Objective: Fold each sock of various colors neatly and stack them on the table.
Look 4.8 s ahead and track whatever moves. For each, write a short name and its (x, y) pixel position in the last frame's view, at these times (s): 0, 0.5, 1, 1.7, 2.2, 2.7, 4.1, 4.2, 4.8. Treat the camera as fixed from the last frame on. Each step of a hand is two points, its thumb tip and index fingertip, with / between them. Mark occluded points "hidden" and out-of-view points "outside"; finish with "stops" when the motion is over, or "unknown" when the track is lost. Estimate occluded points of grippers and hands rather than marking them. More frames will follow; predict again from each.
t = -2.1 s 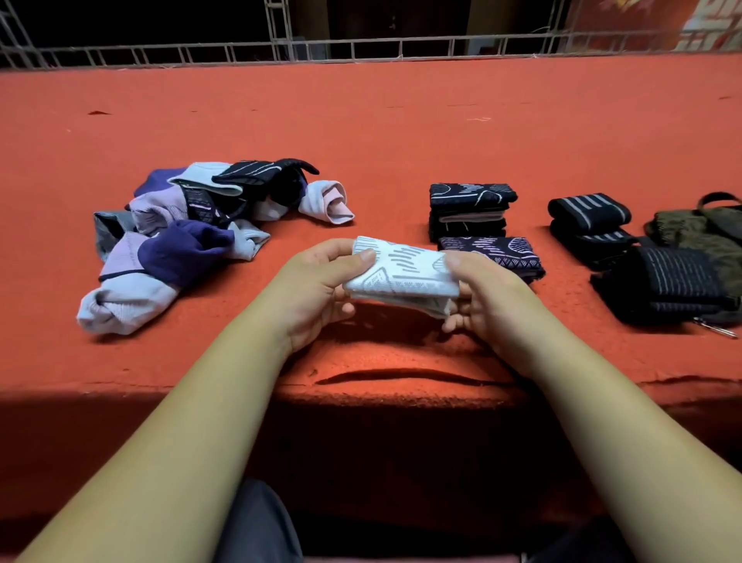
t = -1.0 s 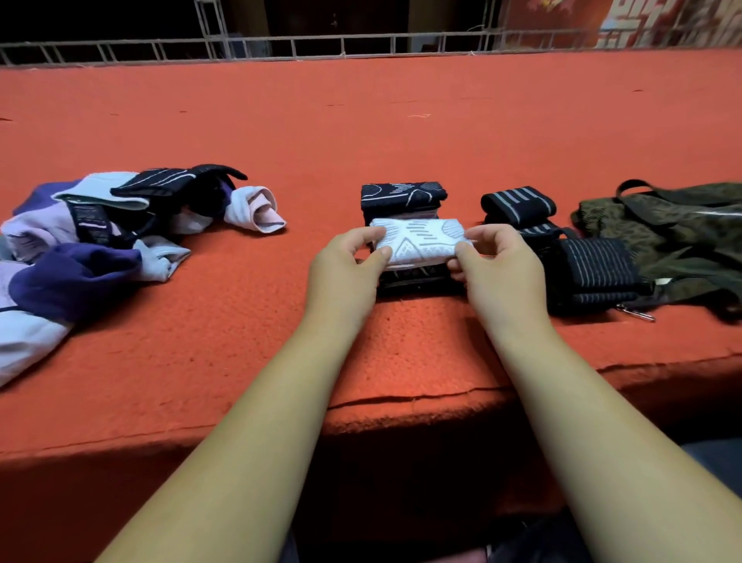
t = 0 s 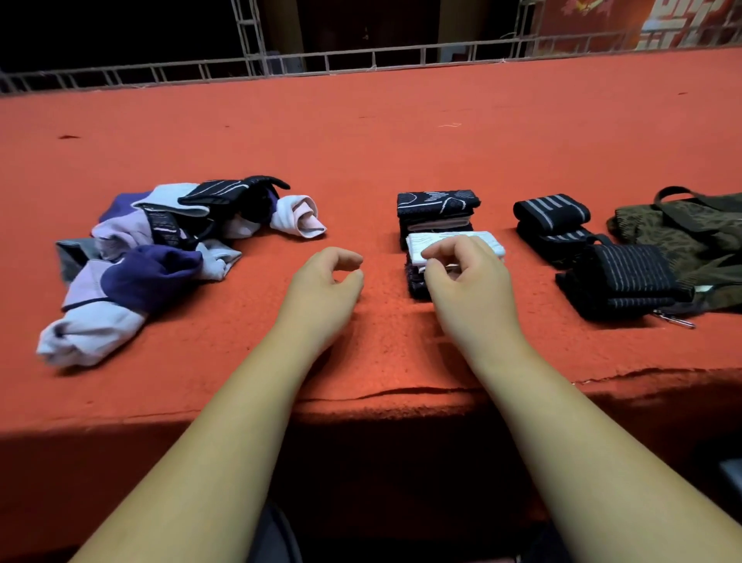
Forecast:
dark navy sock with purple pattern: (151, 274) (136, 270) (216, 278) (316, 291) (313, 288) (312, 290) (312, 288) (309, 288) (306, 276)
left hand: (354, 273)/(361, 261) (199, 295)/(194, 272) (196, 288)/(215, 264) (293, 272)/(299, 287) (284, 256)/(303, 289) (282, 276)/(288, 279) (299, 290)/(282, 326) (293, 294)/(282, 329) (218, 247)/(220, 252)
right hand: (437, 266)/(426, 257) (315, 312)/(302, 310) (323, 306)/(310, 302) (347, 278)/(351, 274) (315, 311)/(327, 297) (340, 292)/(335, 295) (337, 312)/(339, 302) (339, 304)/(338, 300) (384, 261)/(394, 303)

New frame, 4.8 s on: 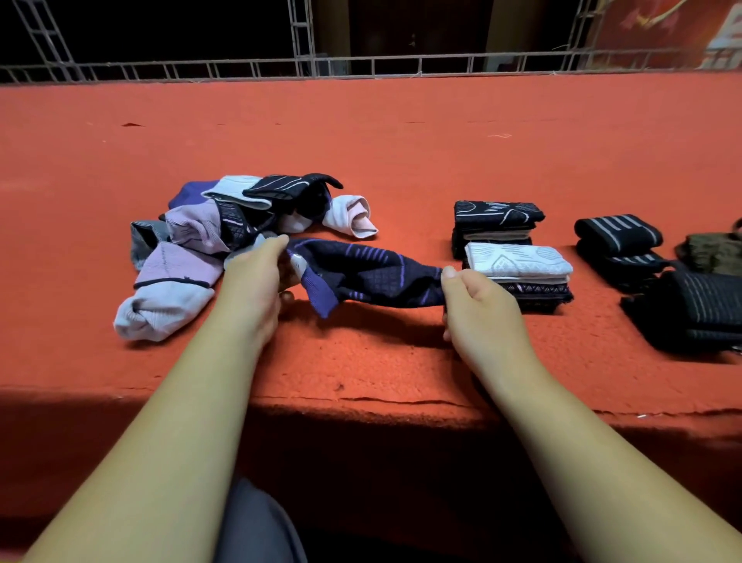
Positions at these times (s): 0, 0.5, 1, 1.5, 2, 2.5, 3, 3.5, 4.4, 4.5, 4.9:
dark navy sock with purple pattern: (369, 275) (369, 296) (374, 289) (375, 318) (386, 317) (386, 333) (398, 351) (408, 351) (412, 359) stops
left hand: (287, 240)/(289, 245) (350, 296)/(311, 316) (306, 252)/(303, 260) (319, 289)/(302, 272) (313, 251)/(324, 267) (329, 298)/(321, 301) (345, 259)/(353, 251) (364, 253)/(368, 237) (385, 278)/(385, 265) (386, 276)/(386, 261) (386, 283)/(386, 261)
right hand: (451, 268)/(456, 310) (394, 312)/(397, 288) (450, 278)/(447, 301) (421, 281)/(441, 316) (463, 302)/(483, 319) (425, 307)/(436, 316) (439, 319)/(451, 344) (430, 286)/(422, 278) (450, 266)/(450, 277) (452, 266)/(449, 282) (471, 264)/(482, 294)

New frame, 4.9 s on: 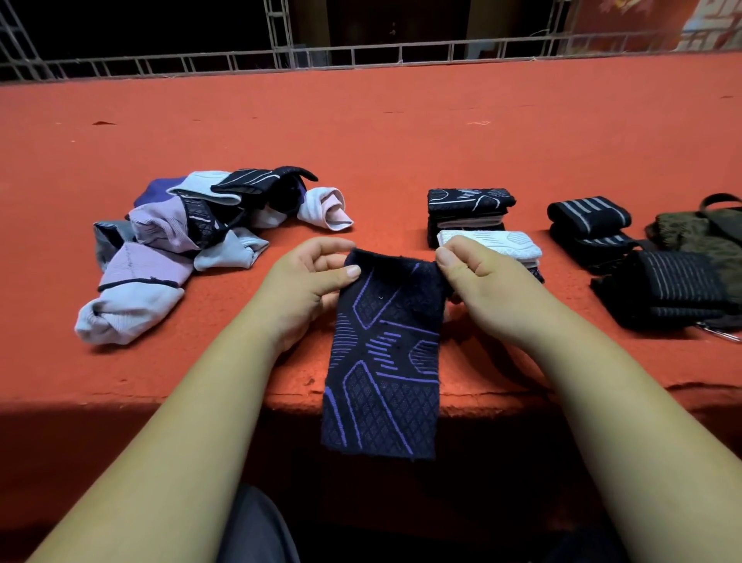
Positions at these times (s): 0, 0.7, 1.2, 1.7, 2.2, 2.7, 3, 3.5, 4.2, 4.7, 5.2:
dark navy sock with purple pattern: (385, 352) (387, 347) (392, 337) (387, 319) (390, 340) (386, 326) (389, 316) (389, 302) (391, 293) (401, 277) (458, 228)
left hand: (356, 275)/(356, 252) (359, 271)/(359, 242) (369, 301)/(378, 293) (351, 293)/(360, 274) (336, 288)/(357, 278) (367, 306)/(372, 283) (366, 296)/(361, 274) (356, 301)/(362, 276) (357, 287)/(366, 280) (369, 290)/(374, 279) (412, 239)/(407, 239)
right hand: (437, 251)/(449, 281) (424, 272)/(439, 254) (425, 286)/(416, 290) (439, 297)/(414, 282) (446, 286)/(422, 289) (412, 295)/(413, 263) (416, 303)/(408, 291) (423, 305)/(405, 280) (446, 288)/(408, 257) (436, 276)/(428, 269) (507, 239)/(512, 233)

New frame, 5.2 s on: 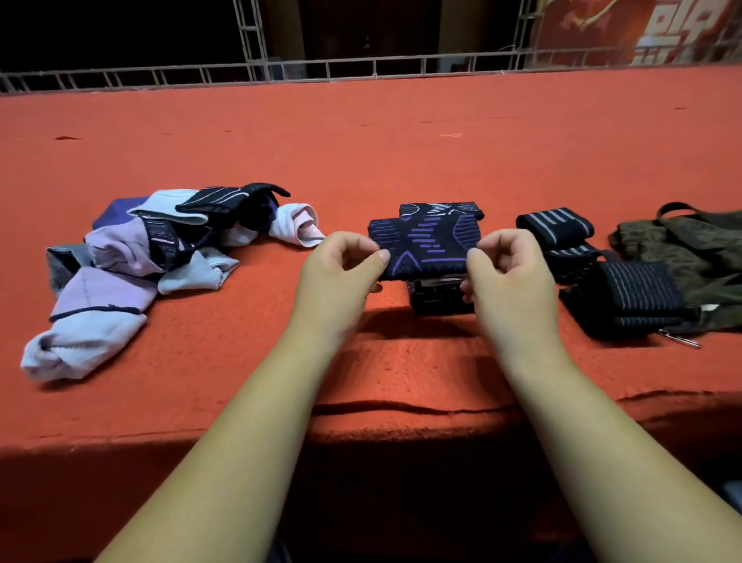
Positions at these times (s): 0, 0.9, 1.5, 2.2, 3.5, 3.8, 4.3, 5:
dark navy sock with purple pattern: (425, 245) (458, 259) (462, 255) stops
pale pink and white sock: (81, 345) (81, 345) (81, 345) (81, 345) (214, 308) (295, 308) (328, 297) (325, 312)
left hand: (380, 257)/(375, 258) (425, 271)/(434, 256) (327, 288)/(339, 281) (223, 314)/(234, 312) (192, 334)/(198, 286) (264, 315)/(268, 294) (298, 270)/(305, 280) (305, 292)/(307, 308)
right hand: (474, 255)/(478, 249) (502, 268)/(491, 256) (425, 289)/(410, 284) (322, 316)/(305, 316) (314, 309)/(299, 291) (317, 306)/(310, 288) (339, 301)/(328, 295) (335, 297)/(331, 304)

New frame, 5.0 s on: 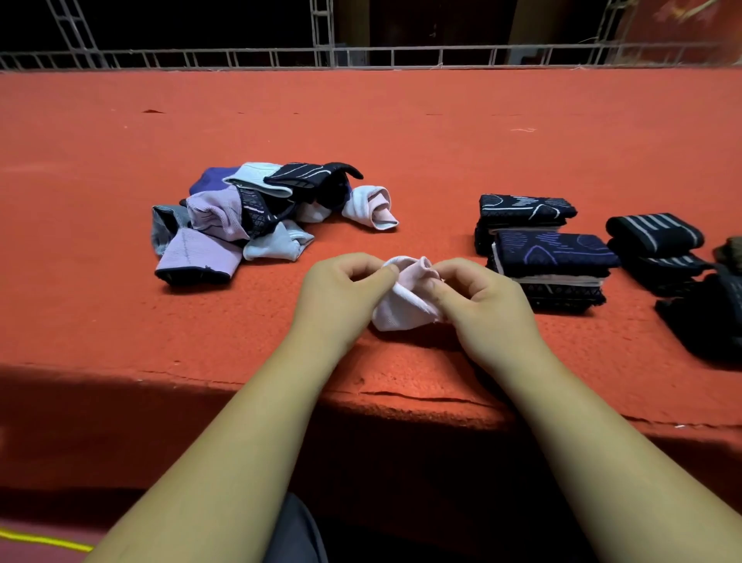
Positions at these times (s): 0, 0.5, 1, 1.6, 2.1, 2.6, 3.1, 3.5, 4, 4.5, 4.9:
pale pink and white sock: (406, 294) (408, 256) (397, 265) (410, 330) (413, 342) (388, 325) (404, 339) (418, 337) (418, 346) (427, 360) (426, 363)
left hand: (394, 271)/(395, 287) (338, 252)/(347, 260) (313, 237)/(327, 239) (337, 287)/(372, 251) (367, 303)/(368, 293) (345, 222)/(361, 248) (394, 241)/(389, 257) (337, 230)/(355, 238) (352, 241)/(358, 257) (413, 279)/(425, 263) (398, 266)/(403, 271)
right hand: (425, 278)/(420, 285) (473, 244)/(463, 243) (470, 254)/(461, 277) (409, 302)/(414, 321) (411, 318)/(409, 318) (439, 261)/(425, 303) (413, 281)/(412, 284) (450, 288)/(429, 275) (432, 286)/(447, 301) (433, 299)/(445, 293) (419, 296)/(428, 290)

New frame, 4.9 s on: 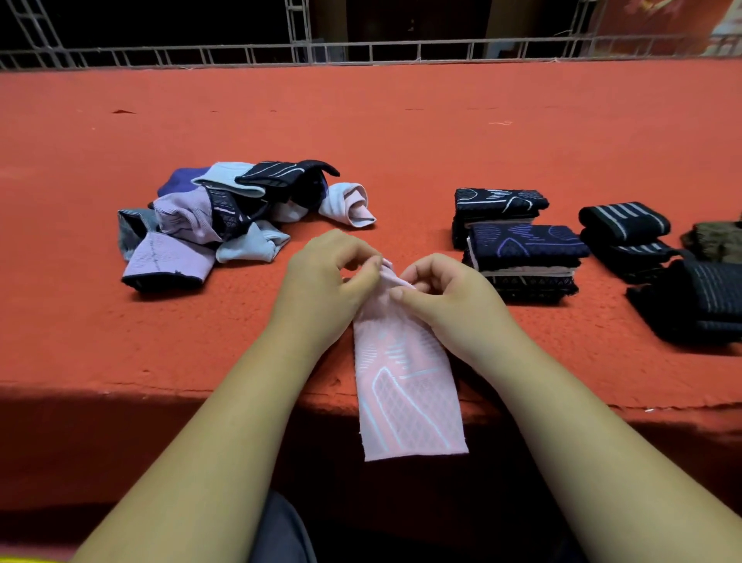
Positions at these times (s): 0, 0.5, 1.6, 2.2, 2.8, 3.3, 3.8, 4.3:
pale pink and white sock: (402, 360) (405, 345) (392, 320) (397, 341) (388, 324) (392, 307) (395, 300) (389, 307)
left hand: (372, 263)/(377, 268) (383, 259)/(378, 241) (366, 284)/(372, 268) (347, 291)/(363, 283) (372, 284)/(369, 269) (365, 270)/(371, 270) (367, 285)/(372, 267) (359, 286)/(381, 283)
right hand: (394, 293)/(403, 286) (415, 270)/(408, 277) (428, 281)/(419, 286) (451, 293)/(422, 286) (413, 296)/(409, 293) (420, 289)/(418, 297) (424, 292)/(419, 287) (435, 297)/(407, 281)

